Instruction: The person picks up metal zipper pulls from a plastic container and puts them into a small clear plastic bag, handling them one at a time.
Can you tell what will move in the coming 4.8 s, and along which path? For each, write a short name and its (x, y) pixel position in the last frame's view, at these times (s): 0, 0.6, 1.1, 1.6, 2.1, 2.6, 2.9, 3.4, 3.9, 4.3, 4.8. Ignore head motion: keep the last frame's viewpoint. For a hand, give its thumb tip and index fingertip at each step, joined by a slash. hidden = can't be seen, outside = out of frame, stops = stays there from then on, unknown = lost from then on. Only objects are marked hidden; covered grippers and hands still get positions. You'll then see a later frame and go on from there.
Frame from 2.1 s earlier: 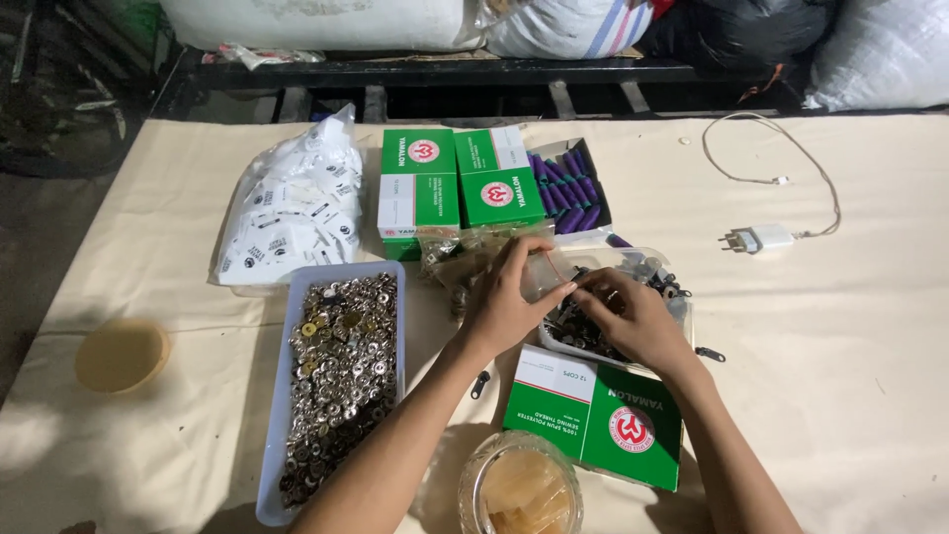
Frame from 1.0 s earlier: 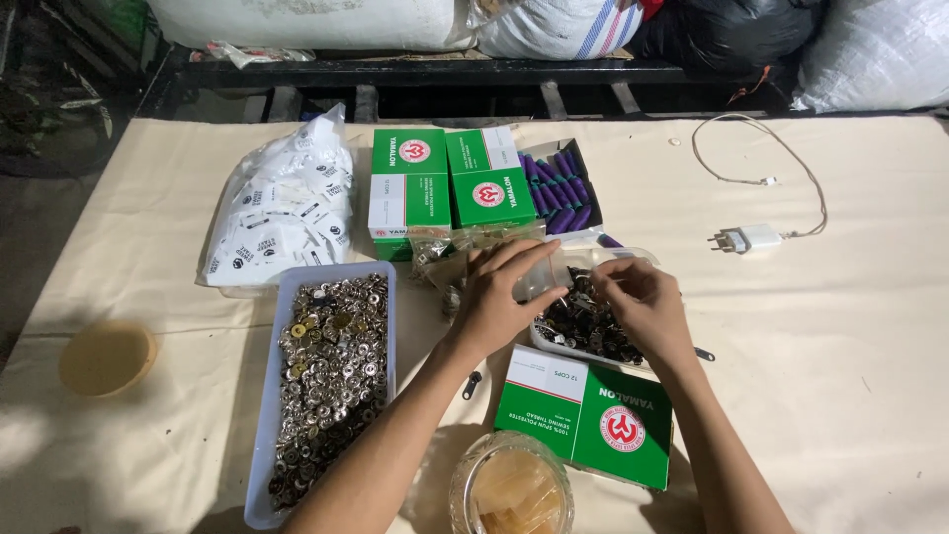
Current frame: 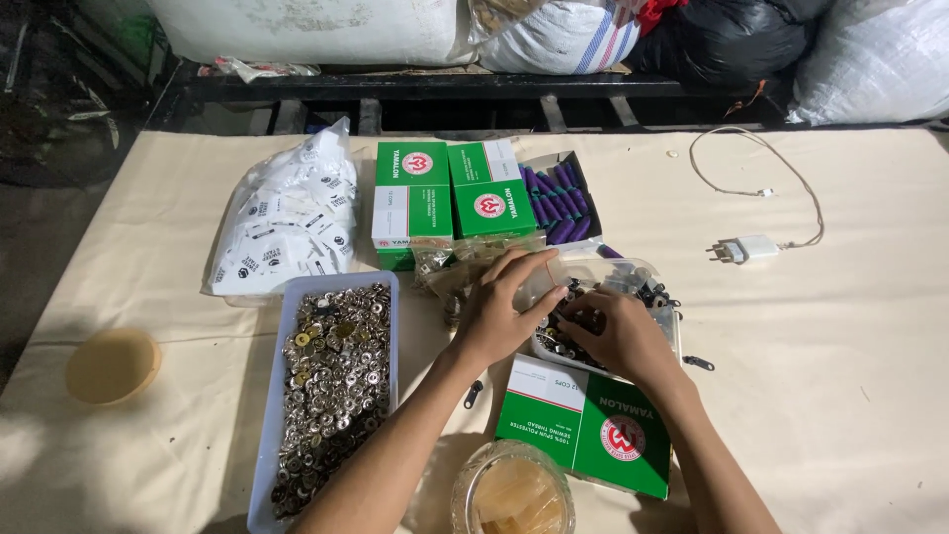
small clear plastic bag: (540, 285) (543, 285) (549, 295) (550, 296) (552, 291) (527, 261) (525, 262) (536, 279) (536, 279) (529, 273) (530, 272)
left hand: (563, 287)/(557, 253) (563, 298)/(554, 243) (575, 312)/(568, 268) (577, 313)/(573, 269) (572, 299)/(571, 260) (525, 264)/(532, 235) (527, 265)/(536, 241) (546, 280)/(556, 265) (547, 276)/(556, 269) (533, 268)/(546, 254) (540, 274)/(548, 256)
right hand: (567, 327)/(565, 313) (599, 278)/(601, 279) (607, 283)/(606, 278) (591, 293)/(592, 281) (599, 282)/(583, 263) (581, 304)/(575, 285) (579, 302)/(576, 292) (617, 300)/(598, 289) (604, 301)/(594, 293) (554, 356)/(579, 282) (573, 317)/(582, 286)

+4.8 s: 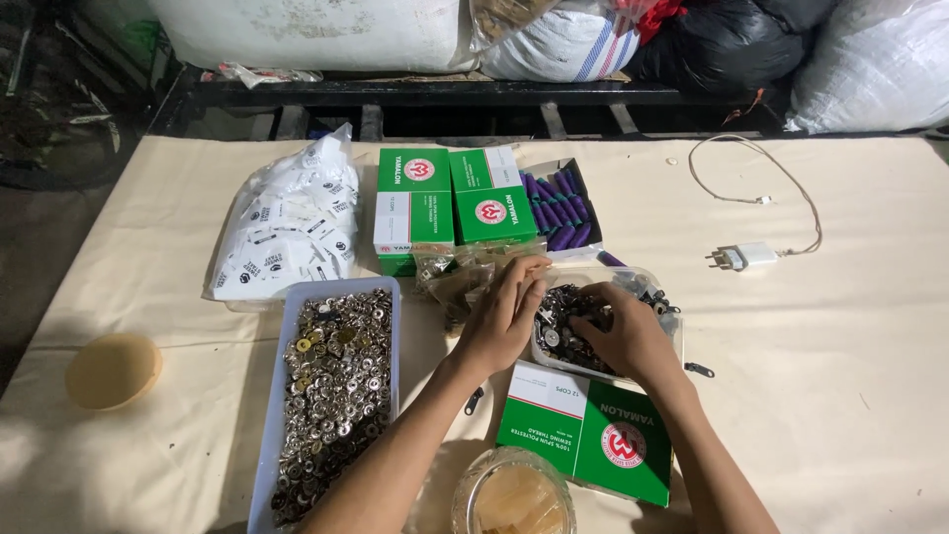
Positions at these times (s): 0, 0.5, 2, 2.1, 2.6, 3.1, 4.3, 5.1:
small clear plastic bag: (531, 277) (529, 276) (530, 277) (529, 277) (536, 287) (549, 300) (552, 304) (518, 265)
small metal zipper pull: hidden hidden hidden (602, 292) (586, 300) (587, 285) (582, 291) hidden
left hand: (541, 279)/(549, 262) (537, 273)/(542, 257) (535, 275)/(544, 257) (535, 275)/(544, 257) (561, 296)/(547, 252) (569, 317)/(565, 262) (572, 317)/(575, 271) (511, 265)/(528, 242)
right hand: (573, 322)/(582, 291) (590, 308)/(591, 297) (594, 299)/(603, 291) (604, 298)/(605, 289) (592, 305)/(593, 297) (602, 286)/(602, 282) (597, 298)/(598, 288) (580, 306)/(576, 295)

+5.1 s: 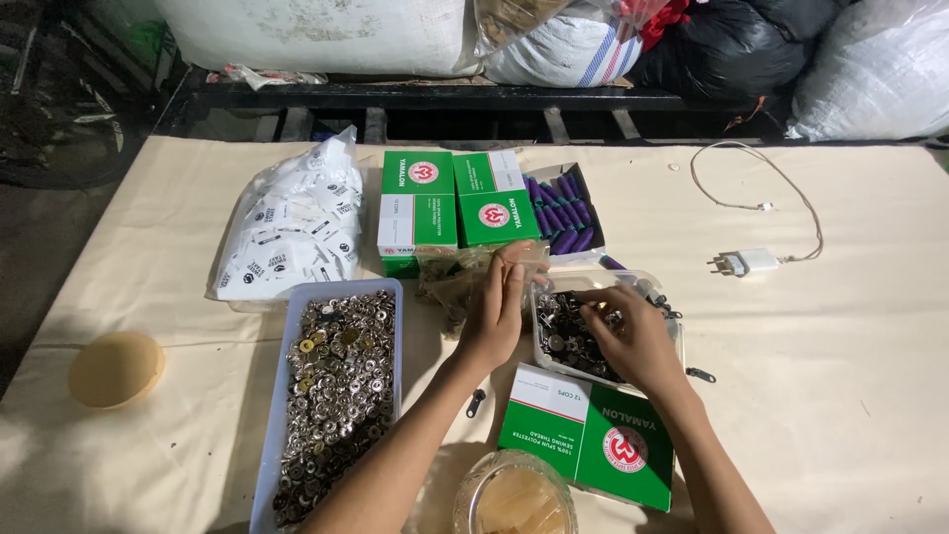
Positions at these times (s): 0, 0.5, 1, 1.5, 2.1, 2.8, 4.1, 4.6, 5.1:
small clear plastic bag: (522, 268) (533, 280) (531, 279) (534, 280) (537, 280) (548, 299) (533, 290) (535, 281) (538, 281)
left hand: (515, 268)/(532, 246) (544, 282)/(542, 266) (542, 280)/(544, 279) (548, 280)/(548, 273) (548, 284)/(548, 277) (561, 312)/(570, 276) (552, 287)/(546, 267) (556, 284)/(543, 260) (563, 290)/(545, 257)
right hand: (583, 310)/(579, 298) (579, 325)/(575, 312) (576, 323)/(568, 297) (563, 332)/(586, 297) (571, 337)/(574, 309) (585, 310)/(577, 305) (580, 317)/(567, 302) stops

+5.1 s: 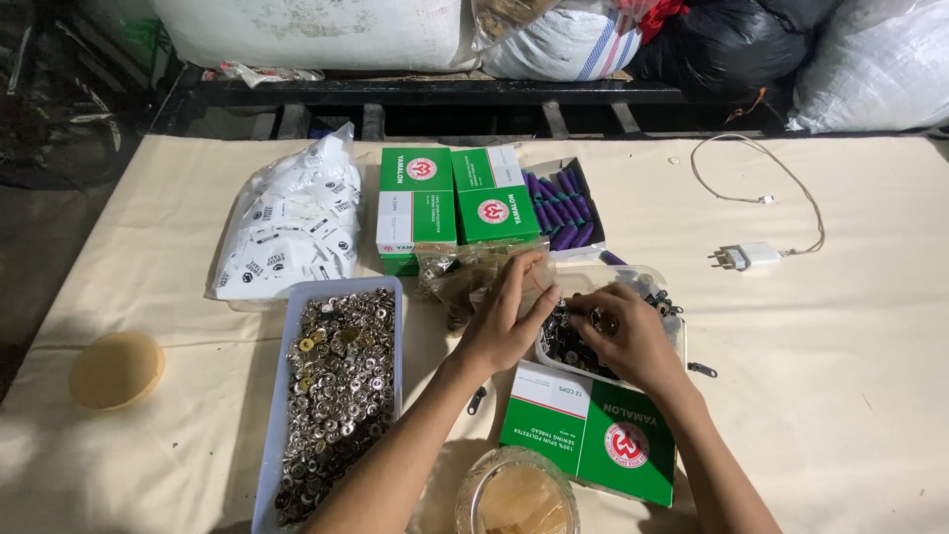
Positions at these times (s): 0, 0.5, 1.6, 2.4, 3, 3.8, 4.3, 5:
small clear plastic bag: (537, 279) (552, 297) (555, 303) (530, 273) (525, 276) (509, 268) (502, 265) (518, 268)
left hand: (561, 287)/(544, 254) (574, 313)/(560, 266) (570, 327)/(568, 282) (549, 277)/(539, 251) (555, 285)/(535, 272) (520, 257)/(513, 248) (509, 257)/(509, 251) (529, 268)/(534, 234)
right hand: (577, 319)/(573, 305) (587, 303)/(590, 295) (591, 306)/(595, 283) (569, 334)/(562, 319) (557, 336)/(576, 298) (587, 313)/(583, 299) (577, 320)/(572, 294) (569, 331)/(568, 322)

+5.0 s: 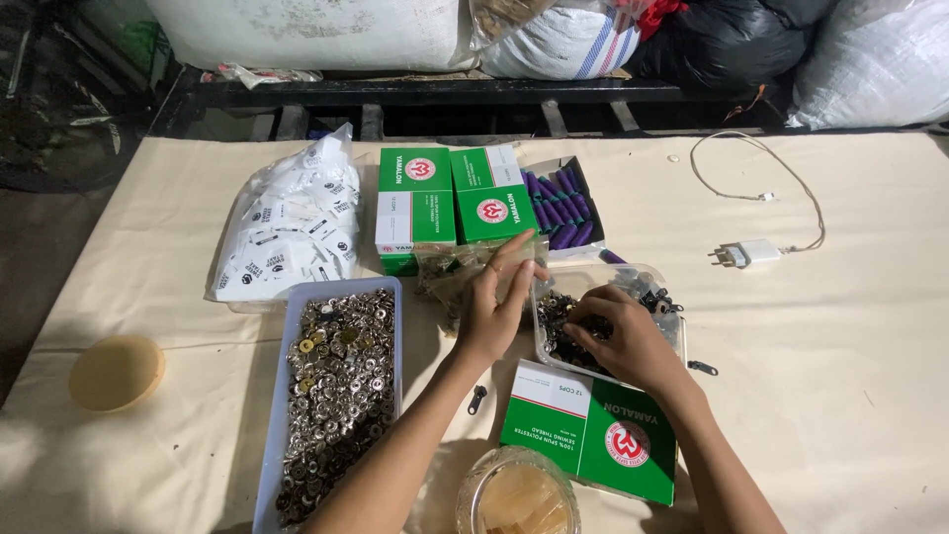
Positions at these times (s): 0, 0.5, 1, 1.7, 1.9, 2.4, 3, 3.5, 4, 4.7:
small clear plastic bag: (517, 267) (525, 274) (528, 279) (527, 283) (529, 283) (519, 267) (523, 274) (520, 263) (528, 270) (533, 279)
left hand: (528, 267)/(533, 233) (552, 282)/(534, 230) (562, 288)/(546, 256) (559, 285)/(547, 258) (558, 283)/(547, 256) (529, 274)/(525, 255) (546, 282)/(527, 249) (525, 268)/(530, 238) (547, 284)/(547, 244) (558, 292)/(533, 269)
right hand: (569, 329)/(568, 321) (575, 320)/(577, 300) (568, 338)/(573, 312) (570, 331)/(571, 311) (568, 330)/(569, 312) (581, 317)/(578, 303) (583, 310)/(580, 302) (575, 324)/(572, 305) stops

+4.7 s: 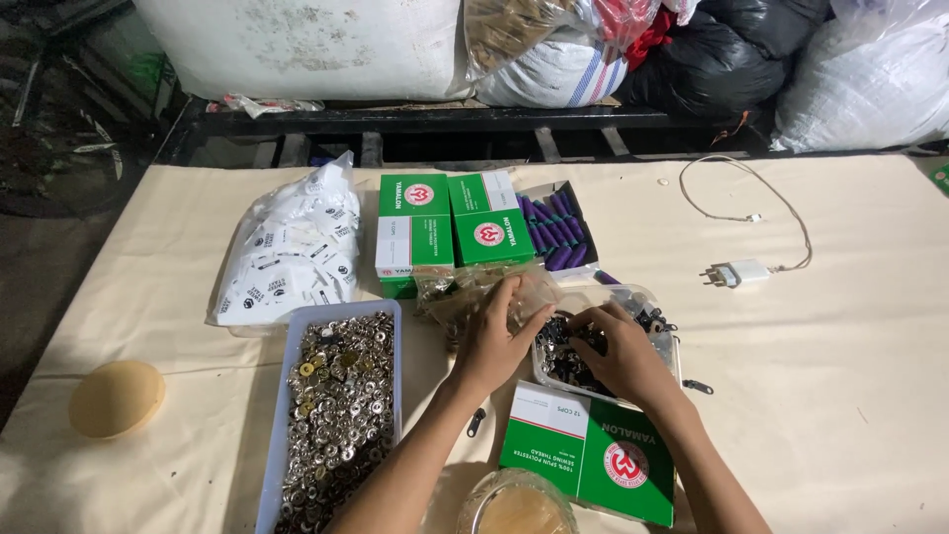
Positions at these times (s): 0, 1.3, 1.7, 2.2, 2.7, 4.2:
left hand: (554, 310)/(529, 288) (545, 315)/(534, 309) (538, 301)/(529, 284) stops
right hand: (575, 340)/(570, 323) (587, 344)/(582, 351) (582, 337)/(577, 327) (570, 352)/(567, 335) (565, 354)/(547, 336) (570, 342)/(564, 331)

